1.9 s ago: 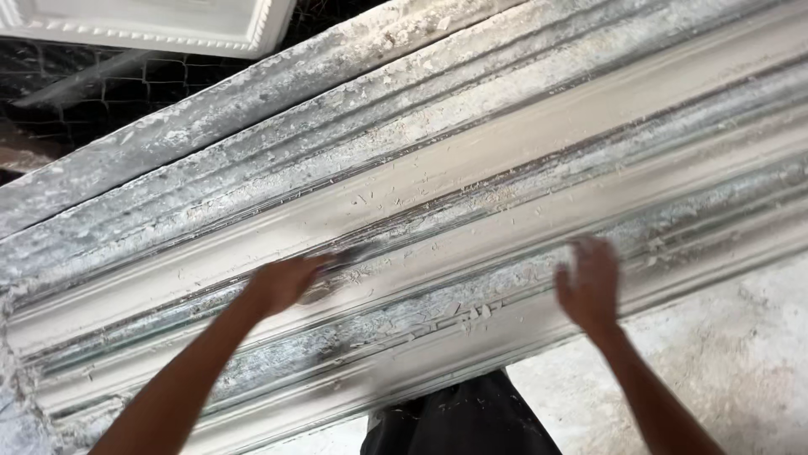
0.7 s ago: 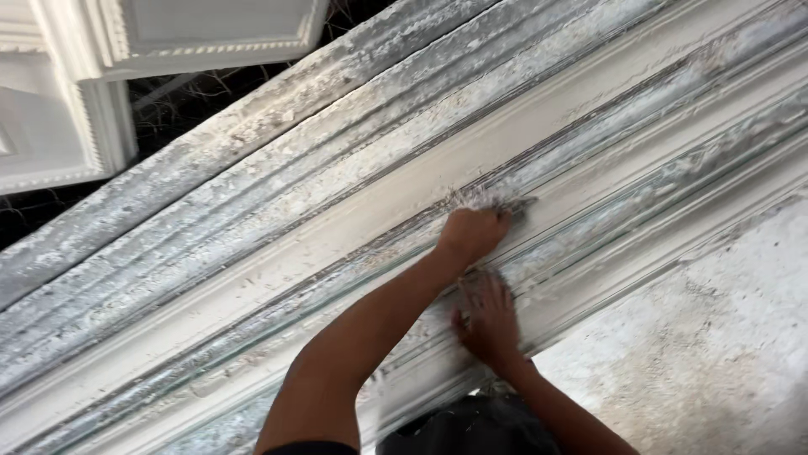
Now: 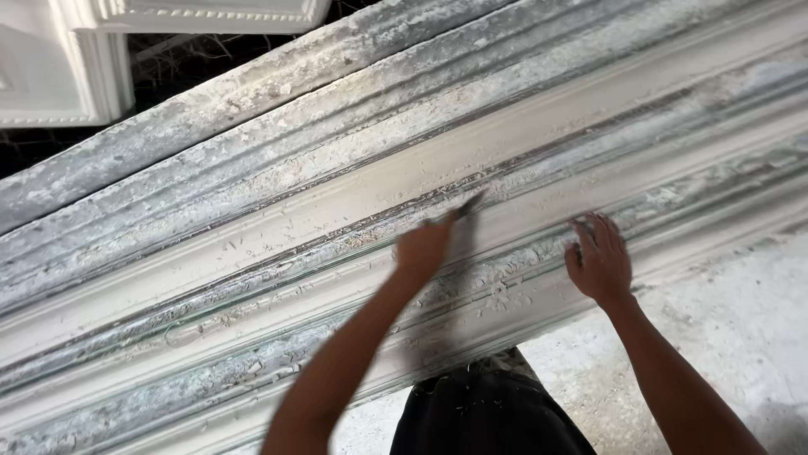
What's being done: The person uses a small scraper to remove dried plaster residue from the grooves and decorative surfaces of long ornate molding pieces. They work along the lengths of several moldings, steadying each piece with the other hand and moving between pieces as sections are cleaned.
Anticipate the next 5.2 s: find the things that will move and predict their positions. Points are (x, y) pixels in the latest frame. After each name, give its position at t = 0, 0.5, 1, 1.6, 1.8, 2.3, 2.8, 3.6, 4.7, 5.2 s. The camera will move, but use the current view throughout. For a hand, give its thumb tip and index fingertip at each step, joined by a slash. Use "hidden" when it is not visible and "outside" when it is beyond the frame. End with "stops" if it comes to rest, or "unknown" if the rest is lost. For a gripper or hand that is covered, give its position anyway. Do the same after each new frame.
small metal scraper with purple handle: (460, 212) (439, 236) (451, 214) (638, 150) (531, 196) (591, 178) (699, 134) (661, 150) (674, 126) (707, 119)
left hand: (434, 237)/(448, 214) (416, 252)/(425, 232) (440, 229)/(444, 216) (635, 154)/(636, 146) (493, 216)/(524, 193) (562, 196)/(581, 180) (676, 149)/(694, 132) (647, 167)/(662, 151) (671, 132)/(667, 123) (696, 118)/(692, 120)
right hand: (569, 244)/(572, 221) (568, 247)/(574, 223) (567, 248)/(572, 223) (646, 218)/(654, 195) (715, 178)/(735, 151) (720, 180)/(735, 149) (728, 178)/(742, 146) (709, 188)/(725, 159) outside outside

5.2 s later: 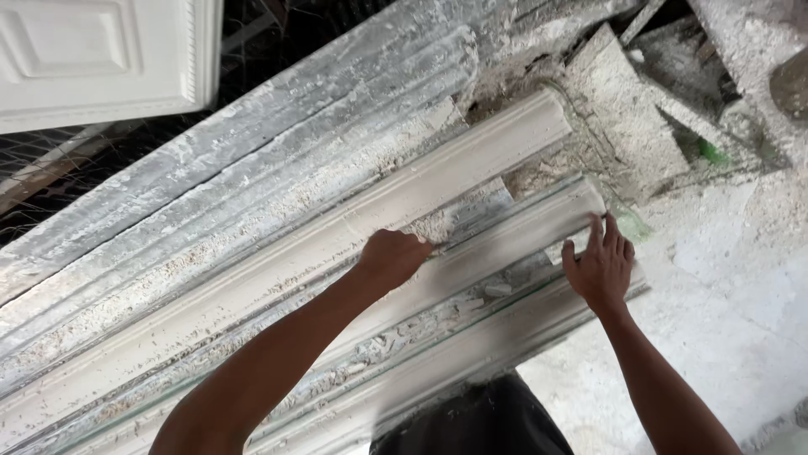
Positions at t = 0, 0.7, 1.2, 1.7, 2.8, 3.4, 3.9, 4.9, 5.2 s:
small metal scraper with purple handle: (431, 250) (454, 238) (459, 228) (510, 211) (406, 267) (528, 201) (349, 331) outside outside
left hand: (417, 252)/(421, 250) (430, 256)/(448, 237) (446, 235)/(447, 231) (500, 220)/(484, 243) (403, 274)/(405, 257) (510, 215)/(523, 203) (346, 368)/(335, 335) outside outside
right hand: (571, 243)/(596, 214) (570, 244)/(595, 216) (569, 241)/(592, 214) (567, 244)/(591, 219) (566, 247)/(590, 220) (572, 241)/(590, 215) (549, 240)/(551, 221) outside outside

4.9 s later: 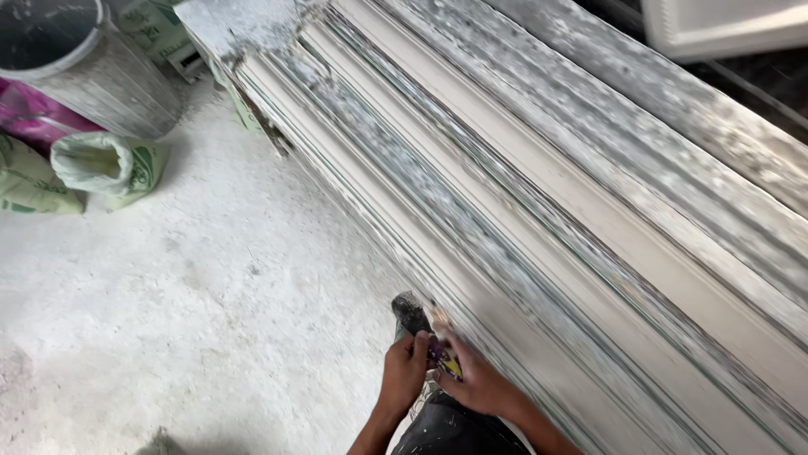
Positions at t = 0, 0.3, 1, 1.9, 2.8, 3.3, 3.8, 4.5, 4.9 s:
small metal scraper with purple handle: (423, 334) (399, 227) (406, 175) (376, 143) (352, 124) (405, 152) (429, 179) (495, 246) (463, 210)
left hand: (426, 332)/(432, 351) (380, 216)/(368, 198) (390, 166)/(389, 166) (361, 140)/(362, 136) (345, 123)/(359, 123) (386, 141)/(404, 149) (414, 165)/(430, 176) (478, 234)/(481, 238) (451, 198)/(465, 207)
right hand: (441, 365)/(440, 321) (403, 247)/(404, 227) (403, 181)/(407, 173) (371, 146)/(375, 137) (433, 239)/(452, 235) (473, 267)/(501, 284) (468, 265)/(494, 277) (514, 311)/(540, 320) (507, 304)/(530, 312)

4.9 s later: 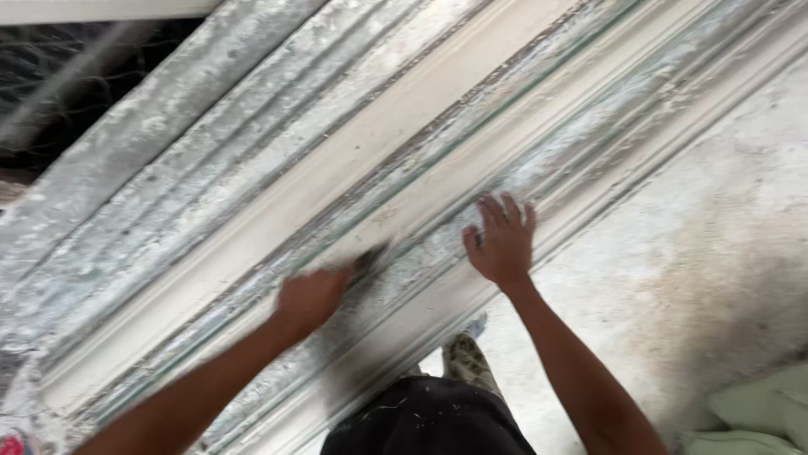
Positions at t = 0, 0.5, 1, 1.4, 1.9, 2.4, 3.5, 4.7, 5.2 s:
small metal scraper with purple handle: (360, 265) (389, 244) (477, 172) (618, 64) (612, 70) (603, 76) outside outside (700, 177)
left hand: (345, 281)/(356, 261) (383, 252)/(387, 235) (467, 182)/(469, 168) (591, 84)/(598, 74) (608, 85)/(606, 66) (603, 83)/(601, 73) (731, 13)/outside outside (715, 158)/(700, 172)
right hand: (470, 227)/(480, 204) (463, 230)/(475, 210) (511, 211)/(518, 186) (639, 86)/(647, 71) (751, 47)/(757, 31) outside outside outside outside

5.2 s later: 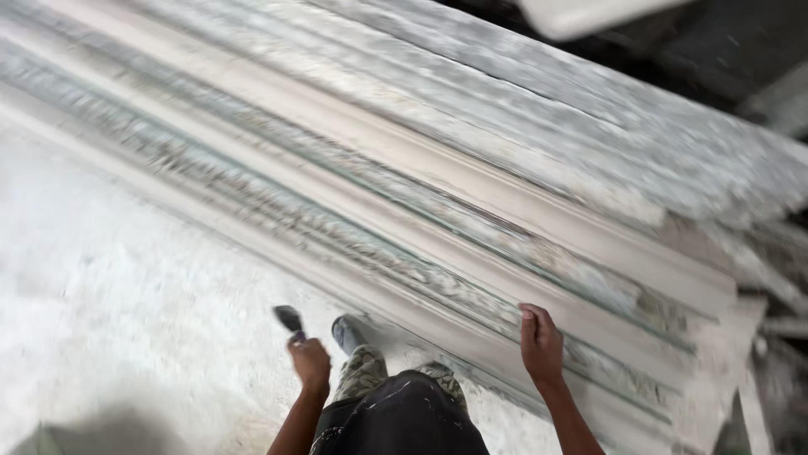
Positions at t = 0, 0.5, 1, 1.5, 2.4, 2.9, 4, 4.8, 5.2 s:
small metal scraper with purple handle: (295, 330) (285, 318) (112, 289) (52, 150) (1, 75) outside (36, 100) (137, 141) (143, 149)
left hand: (315, 335)/(306, 334) (278, 339)/(285, 320) (108, 292)/(120, 298) (1, 157)/outside (4, 88)/(6, 89) outside (17, 88)/(42, 97) (123, 135)/(140, 138) (124, 140)/(146, 147)
right hand: (527, 314)/(523, 305) (358, 268)/(355, 263) (129, 309)/(132, 282) (57, 163)/(64, 148) outside/(5, 76) outside (104, 185)/(149, 204) (169, 211)/(215, 232) (156, 208)/(205, 234)

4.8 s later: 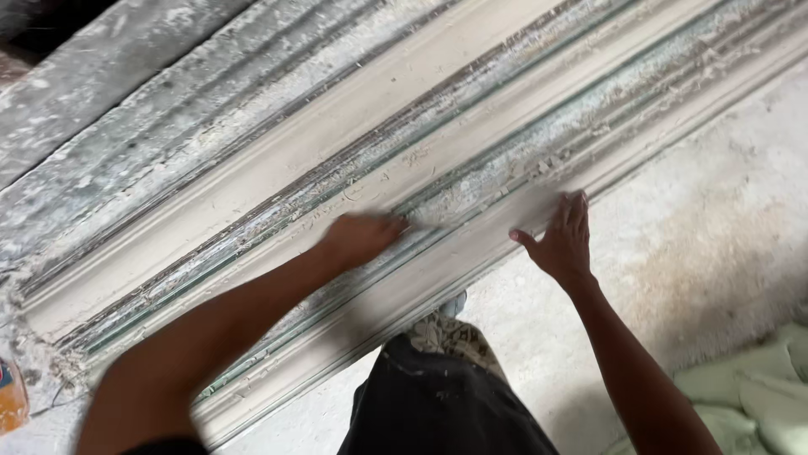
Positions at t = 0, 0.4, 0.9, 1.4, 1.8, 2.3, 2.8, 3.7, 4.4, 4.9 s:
small metal scraper with purple handle: (409, 226) (425, 223) (501, 176) (619, 88) (609, 71) (632, 98) (715, 45) outside outside outside
left hand: (394, 238)/(402, 223) (402, 238)/(421, 220) (487, 187)/(491, 174) (600, 105)/(604, 94) (583, 76)/(597, 62) (595, 114)/(629, 94) (683, 62)/(708, 41) outside outside outside
right hand: (507, 232)/(568, 188) (508, 238)/(570, 197) (557, 238)/(585, 206) (686, 126)/(742, 89) (683, 116)/(738, 80) (751, 81)/outside (774, 73)/outside outside outside outside

